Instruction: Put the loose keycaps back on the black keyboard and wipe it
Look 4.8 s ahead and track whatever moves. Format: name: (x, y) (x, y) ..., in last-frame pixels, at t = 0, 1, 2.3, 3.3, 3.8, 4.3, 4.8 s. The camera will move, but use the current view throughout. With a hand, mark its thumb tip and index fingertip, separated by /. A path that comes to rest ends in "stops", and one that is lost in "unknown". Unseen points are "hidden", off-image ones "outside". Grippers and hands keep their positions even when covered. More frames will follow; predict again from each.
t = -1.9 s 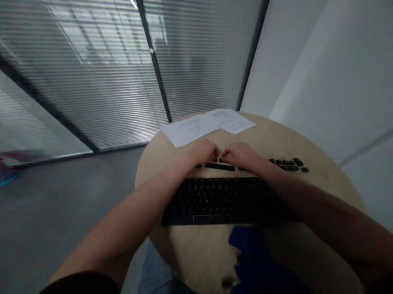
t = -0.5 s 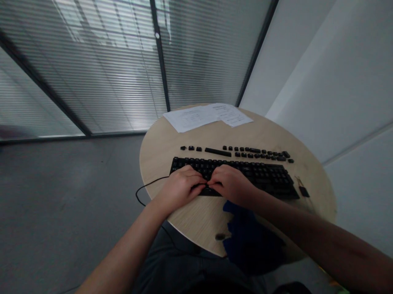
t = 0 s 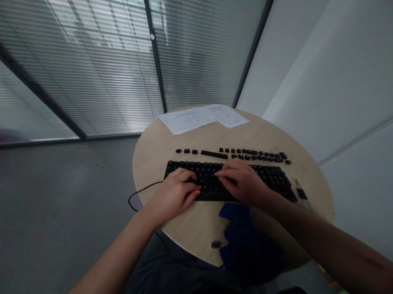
small black keycap: (221, 149) (216, 158) (212, 173) hidden hidden hidden hidden
small black keycap: (227, 150) (226, 167) hidden hidden hidden hidden hidden
small black keycap: (233, 150) (233, 150) (233, 150) (231, 147) (224, 188) (222, 189) hidden
small black keycap: (238, 150) (238, 150) (238, 150) (236, 151) (227, 188) (227, 190) hidden
left hand: (199, 192)/(200, 193) (213, 157)/(216, 159) (211, 174)/(213, 174) (229, 147)/(231, 148) (223, 190)/(225, 190) (222, 190)/(221, 192) (240, 148)/(239, 149)
right hand: (221, 176)/(216, 176) (226, 169)/(224, 166) (241, 169)/(234, 164) (238, 153)/(236, 152) (228, 190)/(227, 188) (229, 193)/(228, 189) (259, 148)/(256, 147)

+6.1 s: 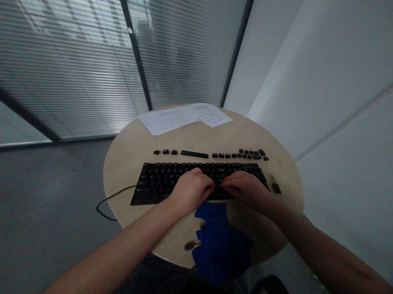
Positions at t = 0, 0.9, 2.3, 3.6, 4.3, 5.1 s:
small black keycap: (241, 151) (241, 151) (241, 151) (240, 148) (242, 146) (236, 184)
small black keycap: (246, 152) (246, 152) (246, 152) (246, 149) (252, 144) (253, 182)
left hand: (211, 190)/(213, 191) (212, 190)/(211, 192) (213, 197)/(218, 188) (240, 144)/(241, 146) (243, 146)/(244, 147) (237, 187)/(239, 184)
right hand: (225, 186)/(222, 187) (224, 190)/(222, 189) (257, 146)/(254, 144) (247, 149)/(245, 148) (254, 147)/(250, 145) (254, 184)/(249, 184)

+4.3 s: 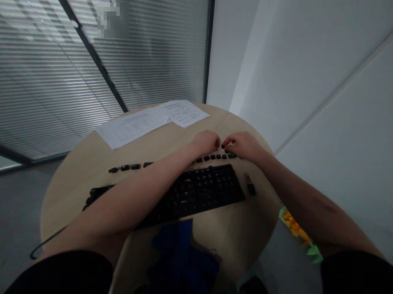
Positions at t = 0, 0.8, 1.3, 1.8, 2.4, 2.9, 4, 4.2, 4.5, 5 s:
small black keycap: (217, 147) (210, 193) (212, 194) hidden hidden hidden hidden hidden hidden hidden
small black keycap: (223, 146) (224, 192) (222, 194) hidden hidden hidden hidden hidden hidden hidden
small black keycap: (227, 151) (227, 151) (227, 151) (227, 151) (227, 147) (230, 172) (227, 186) stops
small black keycap: (232, 151) (232, 151) (232, 151) (232, 151) (232, 147) (237, 164) (232, 182) (232, 182) stops
left hand: (215, 149)/(217, 149) (208, 199)/(211, 196) (210, 197)/(208, 202) (215, 178)/(217, 176) (230, 151)/(225, 148) (226, 176)/(229, 174) (225, 190)/(225, 190) (225, 192)/(226, 191) (225, 190)/(227, 189) (228, 191)/(227, 191)
right hand: (227, 148)/(224, 146) (227, 193)/(223, 193) (225, 197)/(223, 194) (239, 150)/(237, 149) (234, 148)/(230, 147) (240, 164)/(237, 163) (236, 188)/(229, 188) stops

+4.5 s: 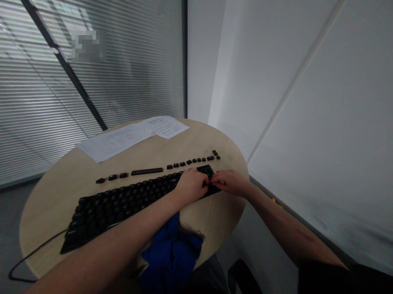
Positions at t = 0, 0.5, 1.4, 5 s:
left hand: (205, 186)/(207, 185) (208, 186)/(207, 186) (211, 193)/(209, 190) unknown
right hand: (214, 184)/(210, 185) (215, 184)/(211, 186) (221, 152)/(221, 153) (221, 185)/(223, 185)

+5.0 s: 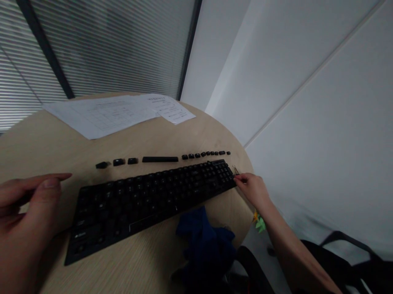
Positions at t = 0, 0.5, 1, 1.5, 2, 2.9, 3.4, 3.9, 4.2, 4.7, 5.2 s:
small black modifier keycap: (103, 165) (103, 165) (103, 165) (103, 165) (102, 169) (87, 262) (91, 257) (95, 256) (97, 253) (83, 255) (83, 255)
black Windows keycap: (119, 162) (119, 162) (119, 162) (119, 162) (119, 162) (112, 245) (112, 245) (109, 247) (111, 247) (103, 245) (103, 245)
small black modifier keycap: (133, 161) (133, 161) (133, 161) (133, 161) (133, 161) (133, 161) (133, 161) (133, 161) (133, 161) (133, 167) (111, 191)
right hand: (236, 179)/(235, 179) (236, 180)/(235, 181) (235, 188)/(232, 181) (236, 195)/(233, 187) (149, 168)/(143, 166) (103, 257)/(105, 253) (101, 259)/(104, 255) (95, 262)/(105, 256) (94, 271)/(102, 258) (163, 160)/(162, 158) (164, 163)/(161, 160)

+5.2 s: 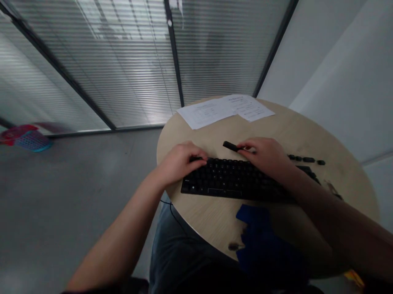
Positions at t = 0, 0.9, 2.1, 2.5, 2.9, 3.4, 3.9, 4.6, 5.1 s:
long black spacebar keycap: (236, 149) (245, 173) (220, 189) (217, 189) (217, 187) (218, 184) (216, 190) (224, 191) (219, 186)
small black modifier keycap: (200, 159) (200, 189) (200, 188) hidden hidden hidden hidden hidden (201, 187)
left hand: (208, 153)/(210, 154) (200, 193)/(203, 193) (197, 191)/(199, 190) (203, 199)/(210, 193) (206, 193)/(210, 188) (200, 193)/(208, 194) (207, 195)/(213, 189) (211, 193)/(212, 190) (226, 200)/(236, 190)
right hand: (235, 150)/(233, 147) (250, 179)/(246, 175) (230, 196)/(224, 192) (227, 195)/(221, 192) (228, 193)/(222, 191) (234, 189)/(228, 188) (225, 193)/(220, 191) (237, 193)/(238, 195) (269, 154)/(266, 154)

